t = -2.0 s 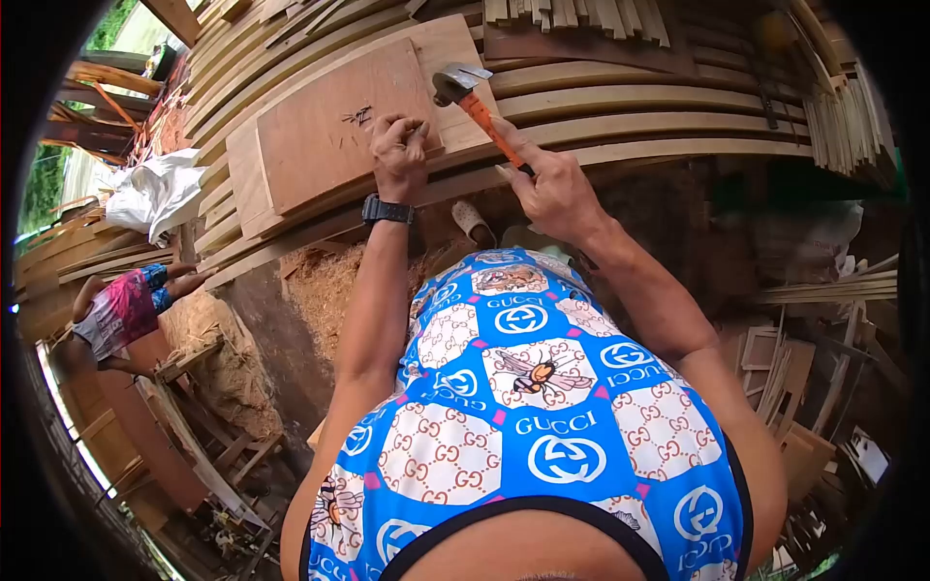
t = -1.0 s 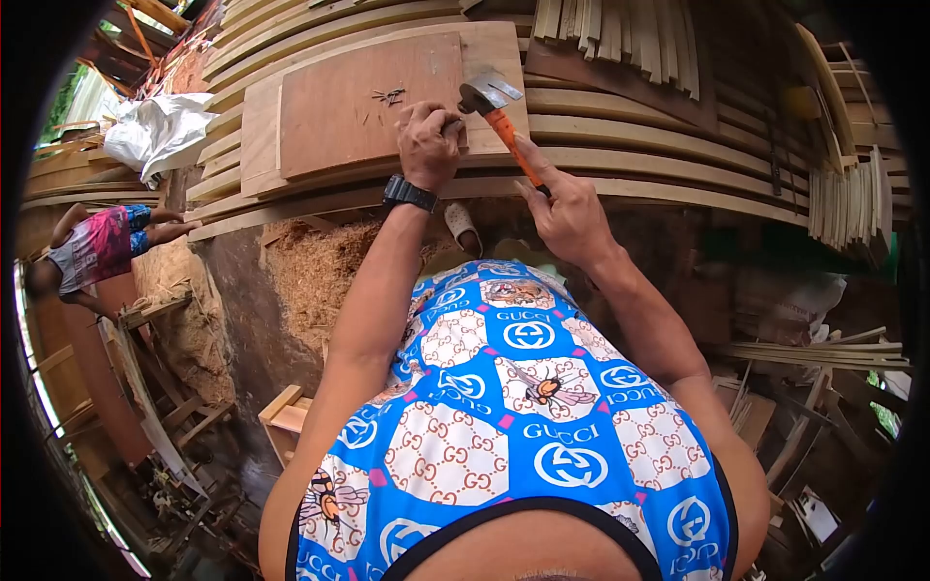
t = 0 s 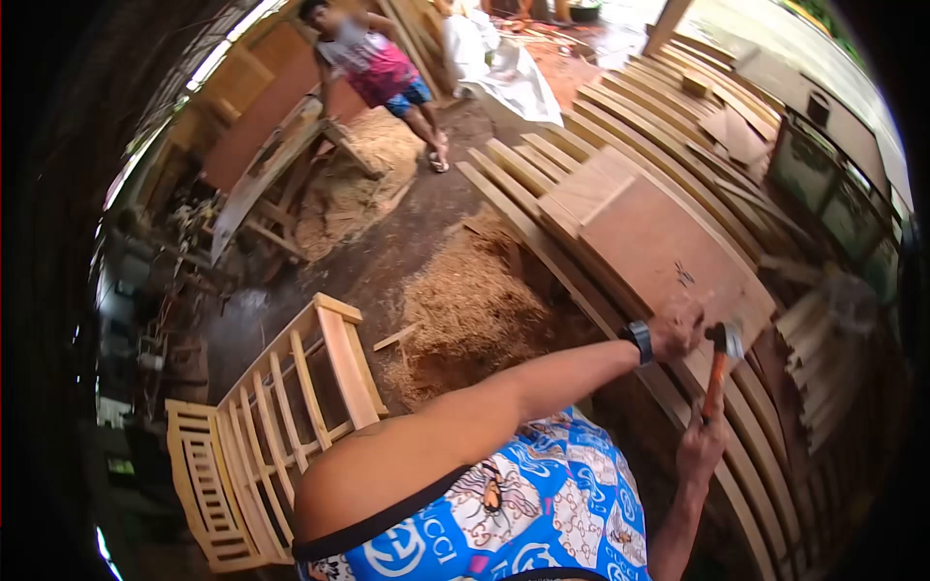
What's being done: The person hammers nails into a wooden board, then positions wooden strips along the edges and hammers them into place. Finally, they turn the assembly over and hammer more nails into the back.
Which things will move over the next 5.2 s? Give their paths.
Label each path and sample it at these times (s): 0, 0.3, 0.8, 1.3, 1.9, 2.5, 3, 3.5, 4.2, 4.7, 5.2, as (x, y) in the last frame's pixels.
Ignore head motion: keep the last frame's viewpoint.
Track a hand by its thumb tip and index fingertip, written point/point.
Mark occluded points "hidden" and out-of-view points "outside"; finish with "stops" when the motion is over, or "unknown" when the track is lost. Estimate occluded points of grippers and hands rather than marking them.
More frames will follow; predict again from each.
claw hammer with orange and black handle: (715, 381) (709, 371) (709, 374) (710, 378) (730, 377) (717, 301) (722, 275) (715, 283) (706, 279) (698, 284) (698, 281)
left hand: (699, 323)/(711, 295) (696, 327)/(708, 288) (695, 332)/(707, 295) (695, 336)/(708, 304) (686, 361)/(699, 334) (649, 356)/(663, 339) (551, 346)/(544, 342) (626, 285)/(623, 282) (635, 264)/(631, 261) (590, 240)/(590, 239) (573, 230)/(574, 232)
right hand: (698, 410)/(720, 376) (696, 407)/(712, 370) (692, 411)/(714, 375) (692, 407)/(718, 375) (704, 384)/(741, 365) (705, 298)/(733, 281) (707, 278)/(729, 255) (701, 278)/(723, 253) (688, 281)/(711, 252) (688, 300)/(703, 266) (629, 185)/(628, 178)

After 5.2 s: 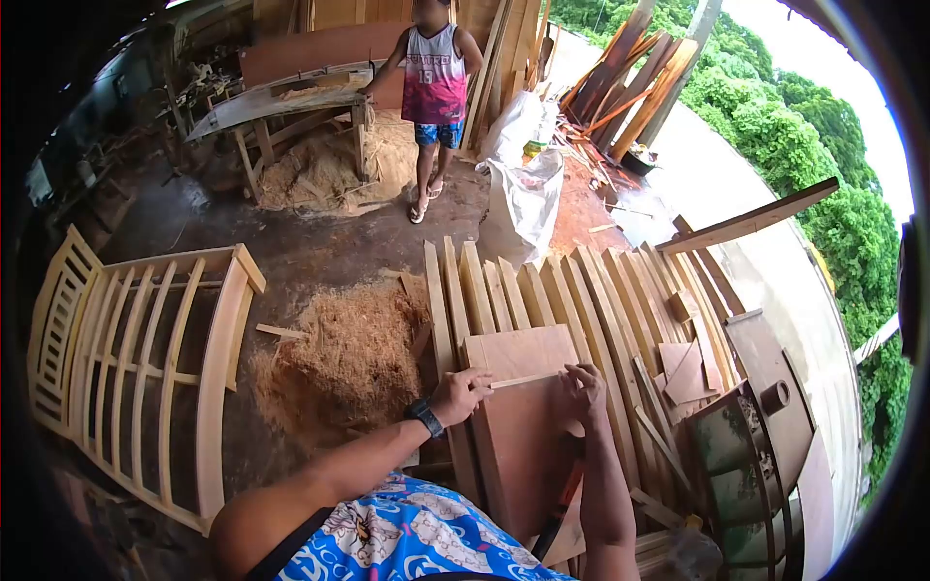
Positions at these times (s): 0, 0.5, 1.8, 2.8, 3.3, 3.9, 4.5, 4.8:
claw hammer with orange and black handle: (570, 488) (570, 488) (570, 488) (567, 492) (584, 479) (531, 422) (521, 420) (517, 421)
left hand: (490, 387)/(490, 388) (493, 391)/(482, 386) (509, 392)/(490, 386) (498, 395)/(485, 388) stops
right hand: (564, 374)/(568, 367) (560, 364)/(565, 369) (564, 355)/(568, 363) (555, 516)/(577, 498) (577, 501)/(585, 487) (515, 438)/(527, 434) (504, 433)/(513, 428) (501, 434)/(506, 426)

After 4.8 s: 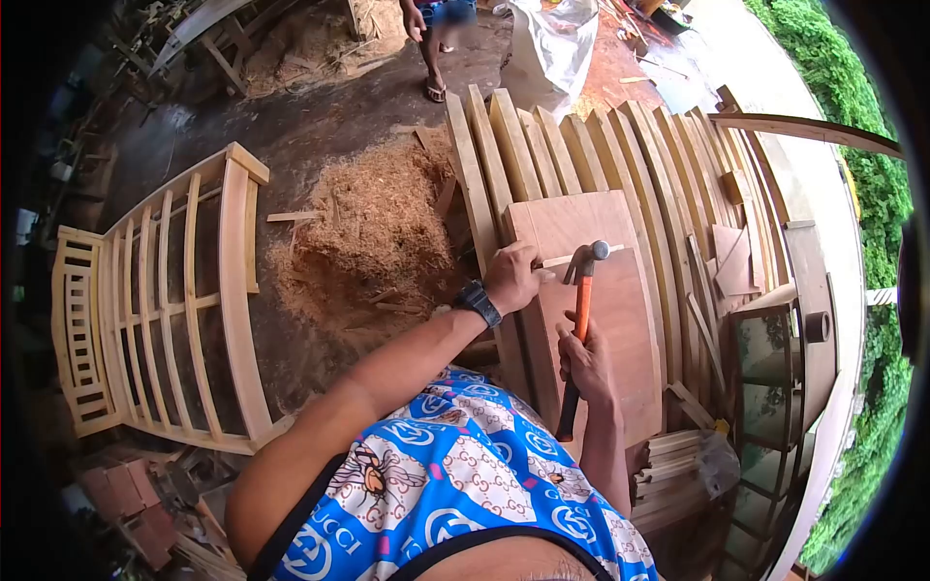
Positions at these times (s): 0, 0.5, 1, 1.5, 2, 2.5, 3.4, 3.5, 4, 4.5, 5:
claw hammer with orange and black handle: (583, 318) (582, 318) (587, 312) (587, 284) (616, 268) (667, 274) (664, 291) (657, 288) (591, 298) stops
thin pale wooden strip: (573, 257) (571, 257) (578, 257) (581, 259) (584, 269) (589, 272) (589, 284) stops
left hand: (551, 274)/(537, 266) (549, 273)/(535, 266) (552, 277)/(538, 267) (552, 285)/(539, 276) (555, 291)/(545, 284) (552, 297)/(543, 289) (545, 309)/(535, 303) stops
right hand: (561, 329)/(564, 315) (560, 331)/(563, 318) (575, 313)/(589, 286) (579, 286)/(575, 236) (610, 272)/(602, 225) (658, 274)/(655, 234) (658, 294)/(654, 251) (650, 292)/(650, 248) (592, 317)/(576, 257) stops

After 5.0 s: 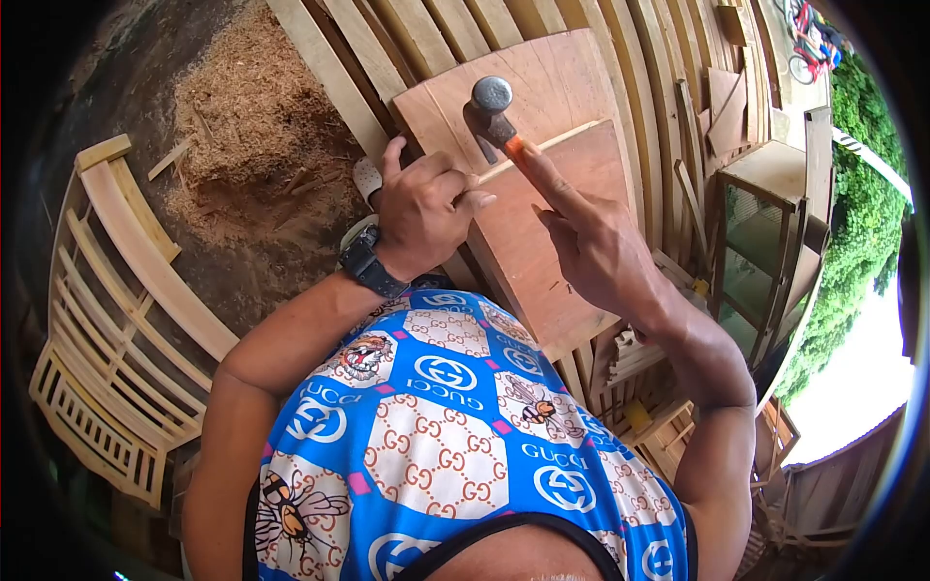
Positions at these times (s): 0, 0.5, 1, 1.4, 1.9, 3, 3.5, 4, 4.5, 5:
claw hammer with orange and black handle: (549, 192) (559, 187) (641, 158) (649, 164) (651, 167) (559, 202) (534, 218) stops
left hand: (490, 195)/(469, 188) (489, 194)/(475, 190) (484, 199)/(474, 196) (481, 205)/(471, 203) (477, 213)/(468, 209) (487, 206)/(473, 202) (486, 206)/(466, 200) stops
right hand: (556, 218)/(526, 136) (564, 214)/(537, 134) (639, 171)/(631, 109) (642, 173)/(636, 111) (643, 182)/(639, 115) (558, 225)/(540, 145) (541, 243)/(509, 171) (540, 242)/(512, 171) (547, 241)/(514, 171) (537, 242)/(511, 165)

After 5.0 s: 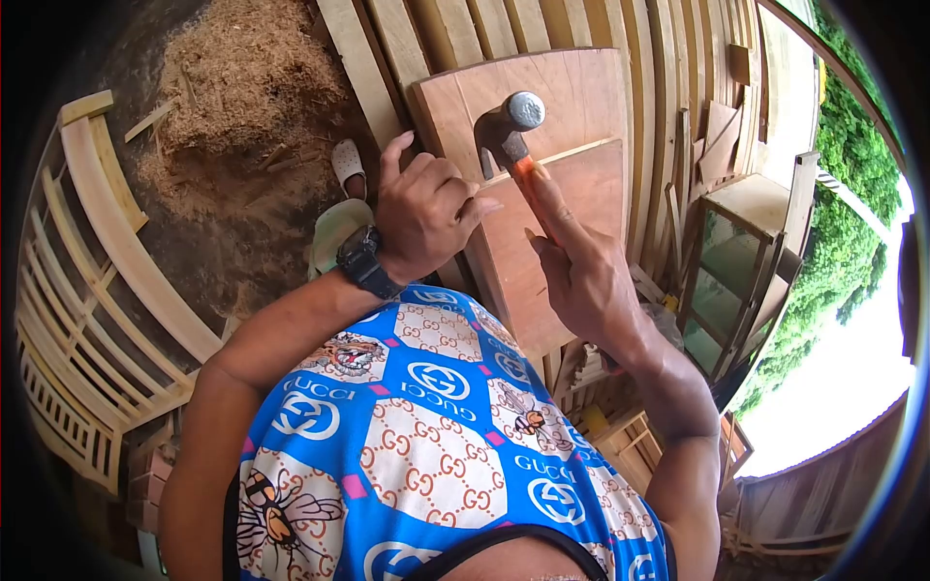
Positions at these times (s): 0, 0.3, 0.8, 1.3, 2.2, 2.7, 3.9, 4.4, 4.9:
claw hammer with orange and black handle: (548, 216) (568, 218) (673, 229) (627, 247) (606, 208) (569, 142) (599, 135) (560, 120) (565, 118)
left hand: (491, 203)/(470, 192) (492, 202)/(474, 189) (509, 194)/(500, 182) (599, 164)/(594, 150) (565, 118)/(575, 109) (509, 19)/(505, 13) (510, 16)/(502, 11) (510, 26)/(506, 23) (511, 26)/(507, 24)
right hand: (545, 244)/(536, 163) (561, 235)/(563, 158) (648, 215)/(655, 220) (606, 229)/(608, 243) (601, 186)/(596, 198) (563, 117)/(560, 132) (575, 141)/(583, 115) (544, 136)/(571, 92) (550, 132)/(579, 86)

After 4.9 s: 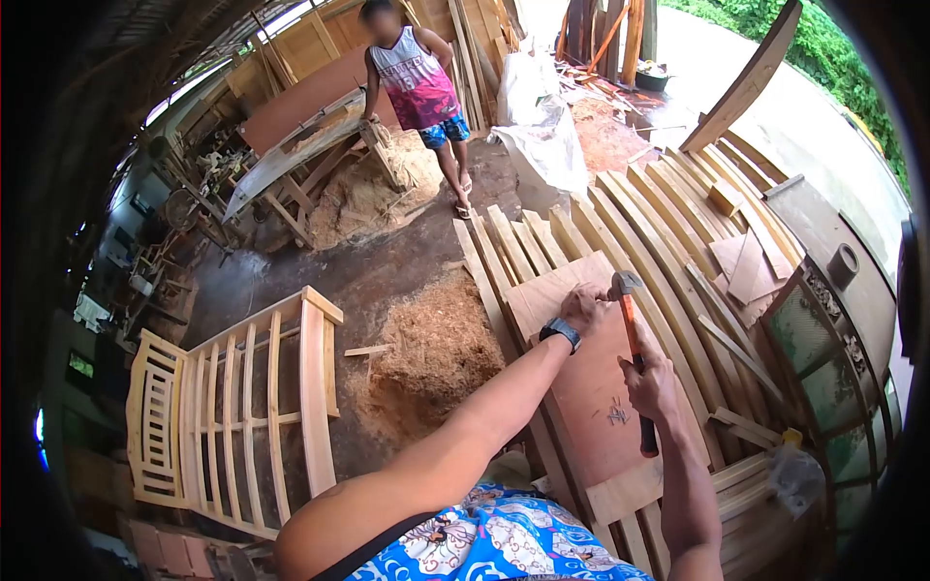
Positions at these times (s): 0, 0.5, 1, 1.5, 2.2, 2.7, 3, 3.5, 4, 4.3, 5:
claw hammer with orange and black handle: (635, 349) (638, 347) (646, 345) (646, 339) (629, 343) (667, 420) (655, 438) (657, 435) (676, 461) (681, 473) (682, 445)
small dark nail: hidden hidden (598, 401) (598, 401) (598, 401) (598, 401) (599, 398) (594, 398) (563, 376) (540, 333) (568, 330)
left hand: (607, 302)/(605, 303) (604, 299)/(605, 300) (586, 282)/(583, 268) (587, 283)/(584, 272) (587, 276)/(588, 275) (612, 338)/(613, 335) (587, 389)/(593, 385) (588, 391)/(592, 389) (560, 380)/(565, 375) (547, 349)/(552, 344) (586, 353)/(590, 353)
right hand: (626, 362)/(639, 321) (627, 363)/(641, 324) (633, 360)/(651, 315) (630, 357)/(649, 313) (626, 359)/(636, 323) (651, 431)/(676, 404) (640, 450)/(668, 422) (640, 447)/(670, 418) (655, 472)/(691, 442) (654, 486)/(699, 458) (656, 463)/(700, 428)

